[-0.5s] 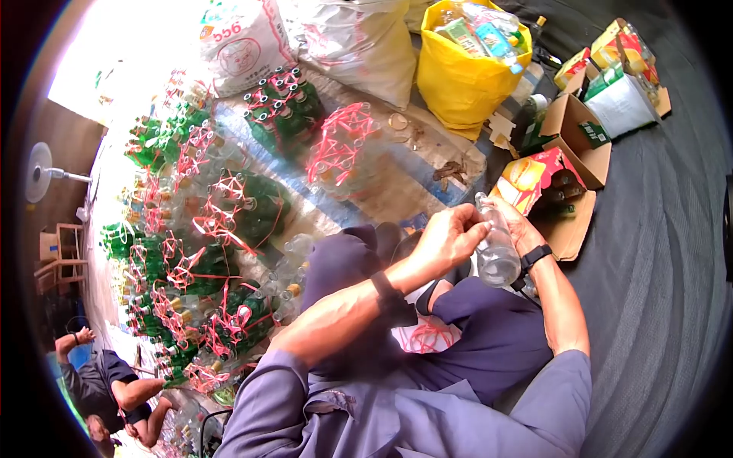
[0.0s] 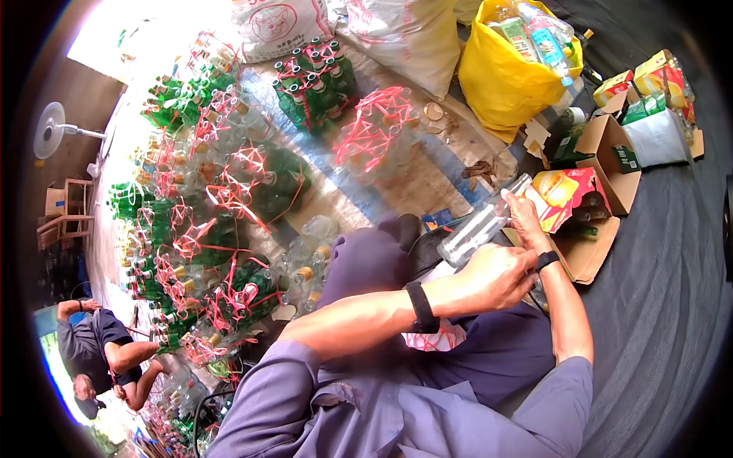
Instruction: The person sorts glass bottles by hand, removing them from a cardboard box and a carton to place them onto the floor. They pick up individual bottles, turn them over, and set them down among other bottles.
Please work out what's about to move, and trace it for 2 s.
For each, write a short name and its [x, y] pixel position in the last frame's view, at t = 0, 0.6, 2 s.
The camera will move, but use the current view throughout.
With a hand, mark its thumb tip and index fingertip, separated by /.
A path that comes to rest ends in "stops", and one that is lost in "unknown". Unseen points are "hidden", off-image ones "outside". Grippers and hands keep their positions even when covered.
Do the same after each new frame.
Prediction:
clear glass bottle: [480, 226] [451, 183] [439, 191]
left hand: [532, 277]/[526, 269] [532, 259]/[521, 253] [521, 277]/[513, 266]
right hand: [503, 187]/[502, 203] [449, 178]/[457, 175] [456, 245]/[448, 241]

